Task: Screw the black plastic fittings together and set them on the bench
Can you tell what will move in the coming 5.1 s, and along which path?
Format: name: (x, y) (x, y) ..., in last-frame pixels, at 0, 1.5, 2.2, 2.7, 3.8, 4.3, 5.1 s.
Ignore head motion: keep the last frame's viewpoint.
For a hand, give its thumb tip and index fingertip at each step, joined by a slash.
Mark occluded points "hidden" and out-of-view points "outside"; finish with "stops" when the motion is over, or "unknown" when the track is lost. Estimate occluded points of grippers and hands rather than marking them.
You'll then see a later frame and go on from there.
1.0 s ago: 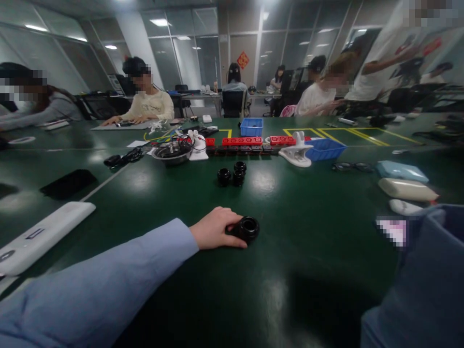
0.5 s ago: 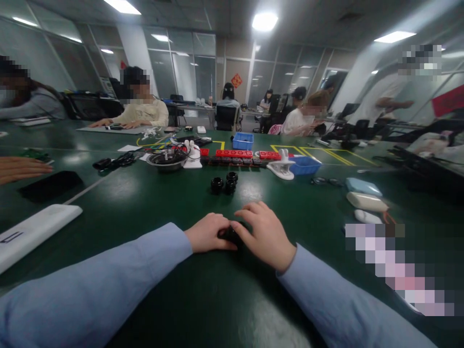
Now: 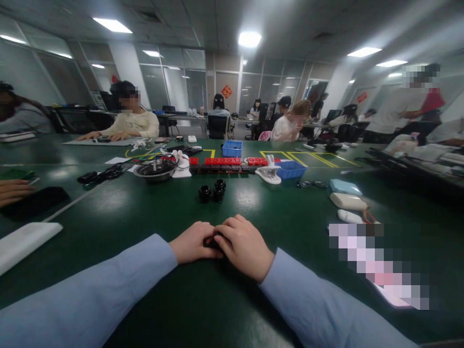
right hand: (216, 237)/(215, 236) (232, 218)/(228, 217) (221, 239)/(215, 235) (222, 241)/(214, 233) unknown

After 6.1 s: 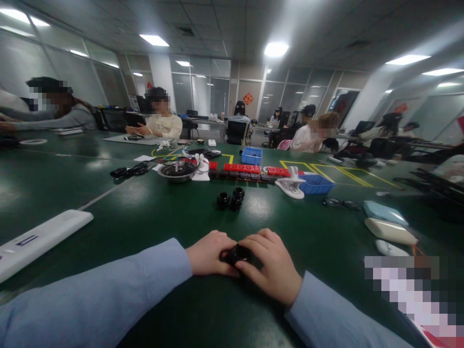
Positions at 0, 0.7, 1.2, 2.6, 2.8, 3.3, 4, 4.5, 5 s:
right hand: (241, 261)/(237, 248) (238, 262)/(235, 245) (238, 262)/(235, 245) (238, 260)/(234, 245) (238, 261)/(234, 246) (238, 262)/(235, 245) (234, 265)/(233, 245) (226, 293)/(234, 286) (253, 235)/(250, 227)

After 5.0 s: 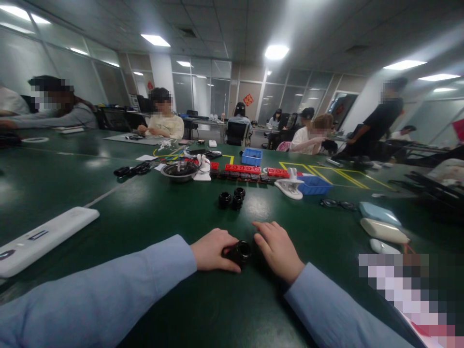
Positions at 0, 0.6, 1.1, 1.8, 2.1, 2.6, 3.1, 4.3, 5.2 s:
right hand: (254, 233)/(251, 225) (246, 248)/(245, 224) (241, 253)/(236, 241) (241, 257)/(235, 242) (242, 256)/(236, 242) (242, 257)/(235, 242) (232, 272)/(228, 247) (252, 239)/(249, 225) (241, 252)/(238, 238)

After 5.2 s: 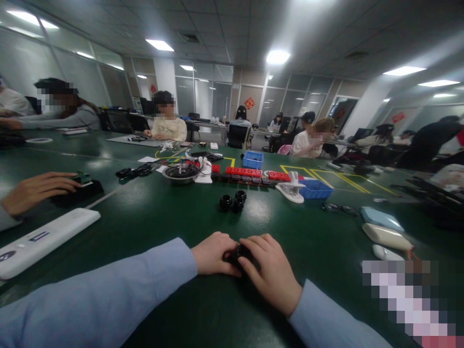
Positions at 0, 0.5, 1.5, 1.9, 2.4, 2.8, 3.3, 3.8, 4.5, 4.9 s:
right hand: (242, 257)/(239, 243) (242, 257)/(239, 246) (241, 260)/(238, 245) (237, 269)/(230, 250) (233, 287)/(236, 287) (253, 241)/(251, 241) (249, 250)/(245, 238) (242, 260)/(239, 249) stops

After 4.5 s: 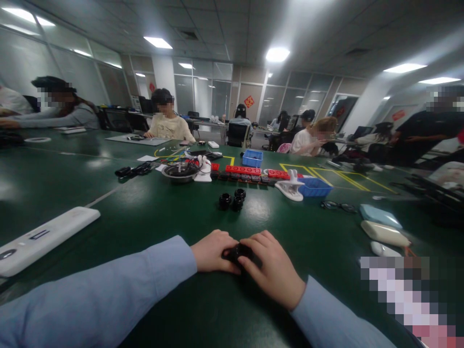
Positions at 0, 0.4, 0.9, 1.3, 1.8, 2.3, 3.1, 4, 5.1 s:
right hand: (241, 257)/(238, 247) (242, 257)/(239, 247) (240, 259)/(235, 247) (236, 265)/(231, 247) (231, 284)/(226, 260) (245, 271)/(247, 285) (251, 243)/(244, 235) (243, 256)/(237, 246) (243, 255)/(237, 245)

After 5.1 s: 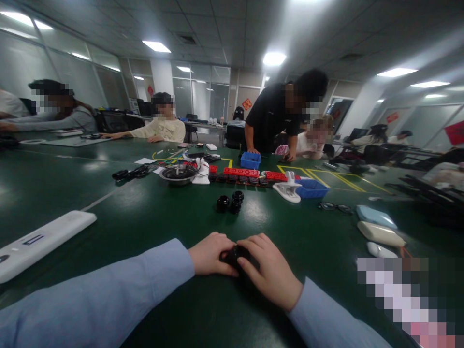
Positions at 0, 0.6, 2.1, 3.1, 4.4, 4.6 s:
left hand: (238, 276)/(227, 260) (238, 277)/(228, 261) (237, 273)/(228, 262) (238, 278)/(228, 261) (234, 233)/(218, 245) (232, 230)/(220, 246)
right hand: (240, 258)/(235, 248) (240, 258)/(235, 247) (228, 286)/(224, 271) (245, 247)/(241, 239) (247, 245)/(240, 243) (246, 246)/(239, 245)

